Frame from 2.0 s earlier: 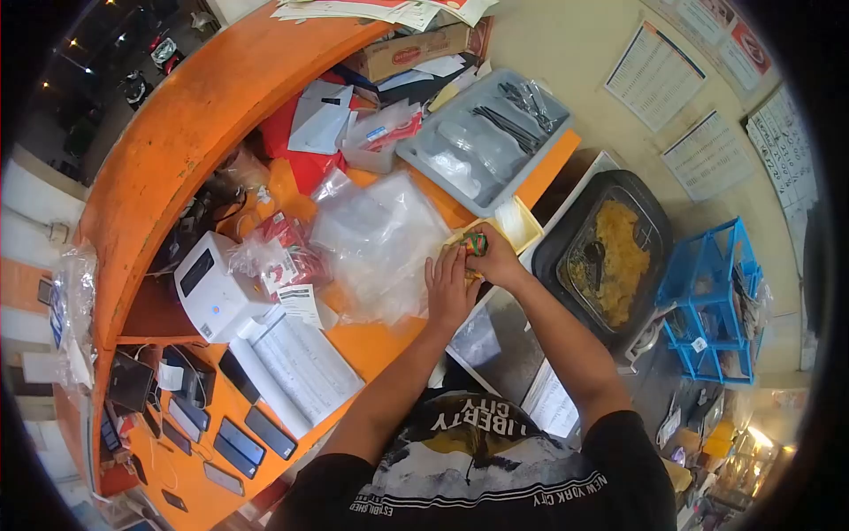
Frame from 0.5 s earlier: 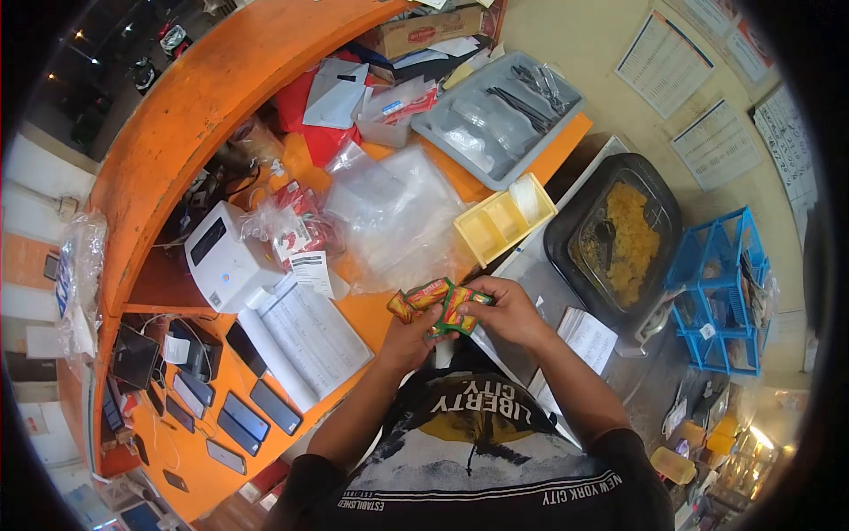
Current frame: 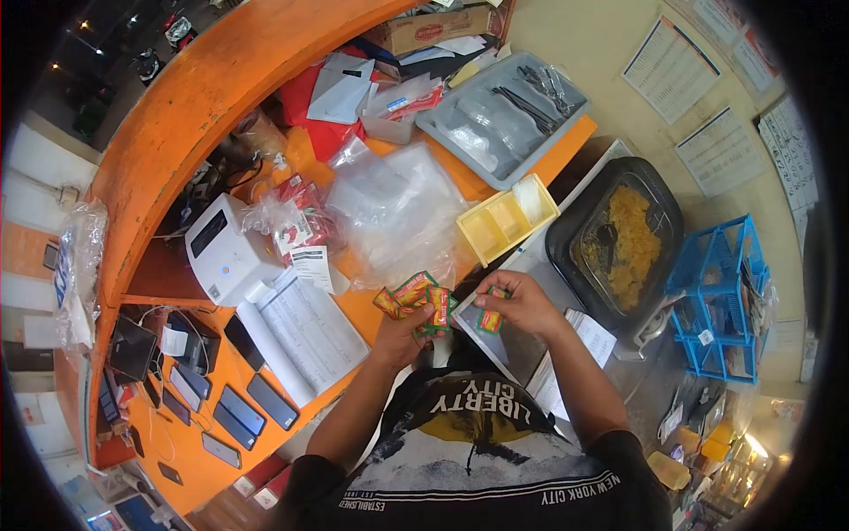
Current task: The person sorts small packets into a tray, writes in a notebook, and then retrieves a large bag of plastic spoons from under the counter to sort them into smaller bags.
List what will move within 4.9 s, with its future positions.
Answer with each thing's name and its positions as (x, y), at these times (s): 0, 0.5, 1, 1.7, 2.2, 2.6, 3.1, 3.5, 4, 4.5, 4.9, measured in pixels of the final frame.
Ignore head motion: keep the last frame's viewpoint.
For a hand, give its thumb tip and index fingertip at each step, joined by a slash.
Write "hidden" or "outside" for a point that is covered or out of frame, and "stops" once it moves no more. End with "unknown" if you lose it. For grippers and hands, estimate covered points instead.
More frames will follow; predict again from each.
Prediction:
bunch of orange and green sauce packets: (415, 300) (421, 300) (437, 305) (443, 301) (429, 295) (446, 302) (447, 308) (446, 317) (454, 316) (448, 327) (443, 329)
left hand: (432, 308)/(432, 290) (430, 297)/(432, 288) (446, 303)/(449, 291) (462, 299)/(461, 288) (440, 288)/(443, 281) (458, 294)/(469, 289) (463, 300)/(470, 286) (455, 310)/(460, 303) (475, 329)/(475, 309) (450, 295)/(459, 316) (430, 287)/(455, 313)
right hand: (478, 304)/(480, 297) (497, 261)/(500, 261) (469, 260)/(471, 241) (476, 308)/(487, 297) (499, 247)/(506, 236) (465, 301)/(466, 287) (473, 297)/(472, 280) (507, 237)/(513, 219) (461, 304)/(460, 294) (466, 305)/(459, 283) (471, 301)/(476, 285)

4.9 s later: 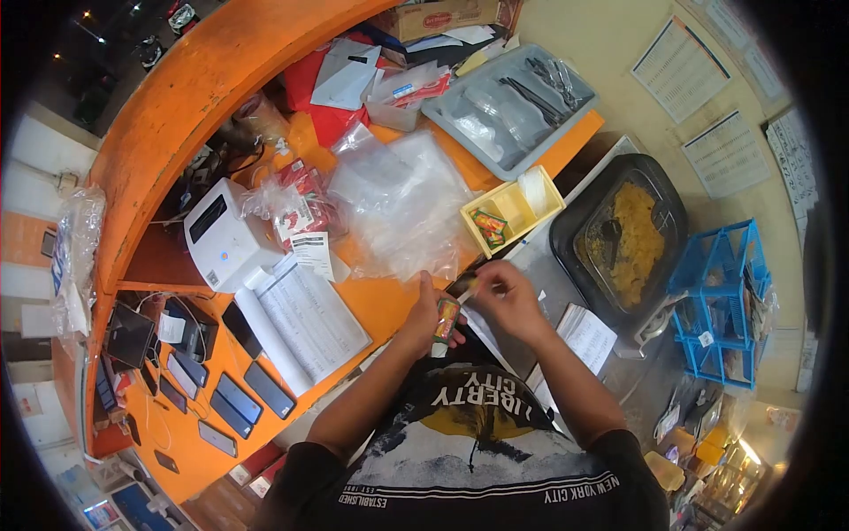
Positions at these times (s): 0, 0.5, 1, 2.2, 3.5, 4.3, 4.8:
bunch of orange and green sauce packets: (444, 320) (450, 306) (484, 221) (538, 192) stops
green striped pen: hidden hidden hidden (600, 397) (580, 410) stops
left hand: (432, 276)/(457, 304) (454, 297)/(459, 294) (475, 237)/(482, 250) (546, 364)/(552, 341) (560, 370)/(569, 343) stops
right hand: (474, 292)/(479, 276) (492, 264)/(496, 254) (498, 239)/(505, 232) (606, 392)/(614, 384) (572, 393)/(576, 392) stops

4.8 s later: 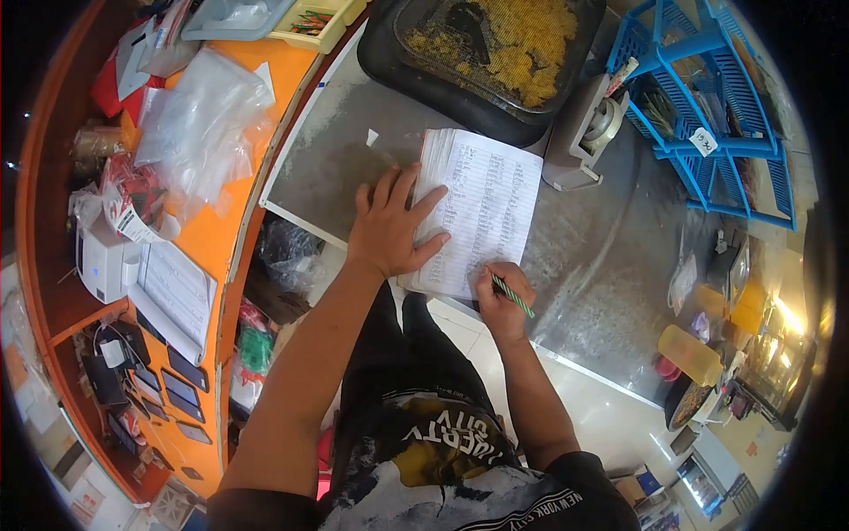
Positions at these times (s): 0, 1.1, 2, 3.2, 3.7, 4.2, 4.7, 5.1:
green striped pen: (512, 295) (512, 295) (512, 297) (535, 272) hidden hidden hidden hidden
large clear plastic bag labeled 100: (288, 255) (288, 255) (288, 255) (288, 255) (288, 255) (288, 255) (277, 279) (307, 295)
pile of wrapped black plastic spoons: hidden hidden hidden hidden hidden hidden (278, 281) (310, 299)
left hand: (443, 234)/(441, 190) (442, 233)/(441, 190) (440, 233)/(441, 191) (366, 351)/(355, 327) (351, 449)/(356, 450) (346, 365)/(348, 370) (315, 301)/(325, 297) (284, 311)/(290, 294)
right hand: (486, 271)/(490, 269) (486, 271)/(488, 270) (485, 274)/(489, 272) (556, 284)/(561, 265) (402, 411)/(420, 403) (323, 307)/(314, 277) (280, 267)/(282, 261) (298, 266)/(298, 261)

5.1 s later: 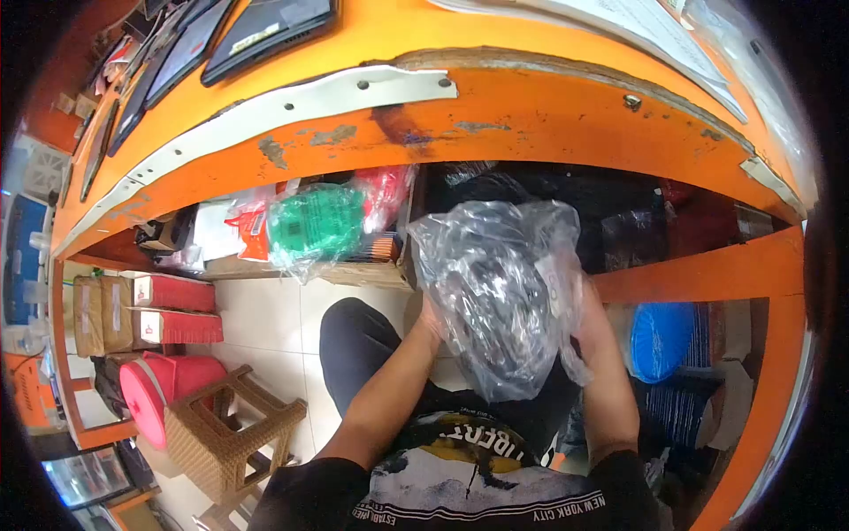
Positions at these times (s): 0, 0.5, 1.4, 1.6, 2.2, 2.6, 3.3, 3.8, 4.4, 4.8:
large clear plastic bag labeled 100: (501, 295) (515, 330) (508, 340) (505, 347) (503, 391) (504, 389) (706, 530) hidden hidden hidden
pile of wrapped black plastic spoons: (494, 303) (488, 346) (482, 336) (484, 350) (483, 393) (488, 398) outside hidden hidden hidden
left hand: (446, 261)/(476, 258) (457, 273)/(490, 280) (484, 318)/(497, 323) (485, 322)/(494, 326) (459, 342)/(469, 346) (464, 373)/(463, 356) unknown
right hand: (560, 261)/(548, 253) (641, 310)/(628, 300) (556, 344)/(559, 325) (541, 379)/(543, 356) (524, 405)/(546, 358) (517, 386)/(533, 337) unknown

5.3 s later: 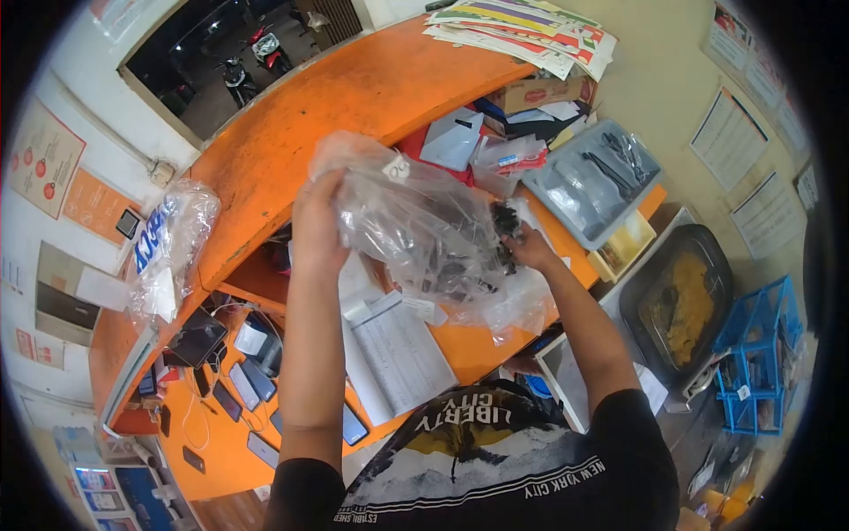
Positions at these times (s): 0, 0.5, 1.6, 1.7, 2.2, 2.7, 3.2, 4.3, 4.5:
large clear plastic bag labeled 100: (414, 228) (402, 254) (362, 207) (369, 211) (367, 245) (375, 271) (383, 269) (377, 234) (381, 232)
pile of wrapped black plastic spoons: (462, 259) (484, 261) stops
left hand: (343, 168)/(353, 159) (494, 361)/(469, 355) (412, 197)/(397, 178) (418, 209)/(404, 191) (380, 235)/(374, 224) (391, 306)/(369, 310) (380, 278)/(389, 292) (392, 192)/(390, 208) (399, 207)/(396, 224)
right hand: (502, 241)/(513, 216) (499, 244)/(507, 202) (504, 213)/(499, 186) (481, 232)/(474, 199) (452, 261)/(437, 237) (457, 254)/(446, 229) (448, 279)/(430, 266) (451, 252)/(438, 224) (449, 256)/(441, 237)

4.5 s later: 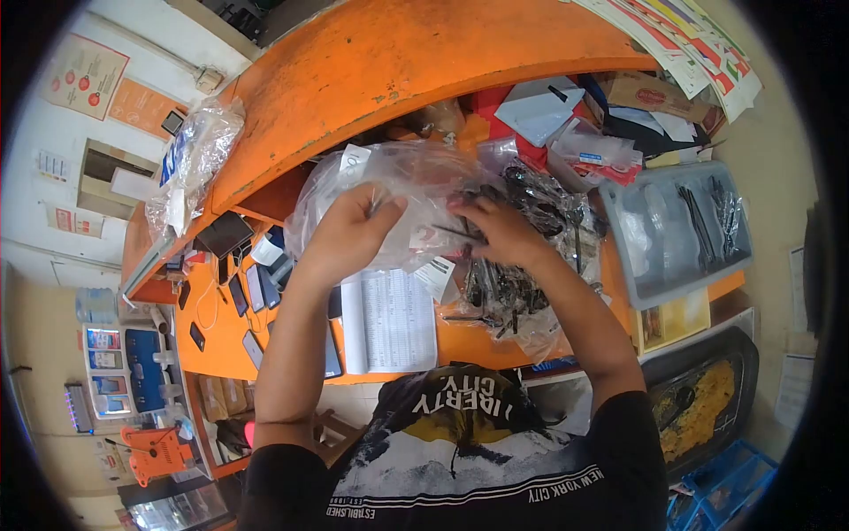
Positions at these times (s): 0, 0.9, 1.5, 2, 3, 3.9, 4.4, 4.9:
large clear plastic bag labeled 100: (391, 206) (365, 213) (295, 244) (346, 323) (352, 318) (359, 299) stops
handful of wrapped black plastic spoons: hidden hidden hidden hidden (543, 247) (441, 266) (406, 279) (583, 239)
left hand: (399, 197)/(393, 214) (286, 173)/(293, 181) (137, 201)/(154, 202) (290, 394)/(288, 379) (382, 394)/(376, 386) (439, 289)/(410, 258) (382, 263)/(392, 277) (482, 262)/(441, 228)
right hand: (471, 249)/(471, 224) (495, 222)/(497, 213) (500, 207)/(497, 195) (529, 253)/(540, 246) (598, 235)/(588, 225) (485, 225)/(462, 238) (402, 315)/(420, 276) (546, 258)/(551, 246)

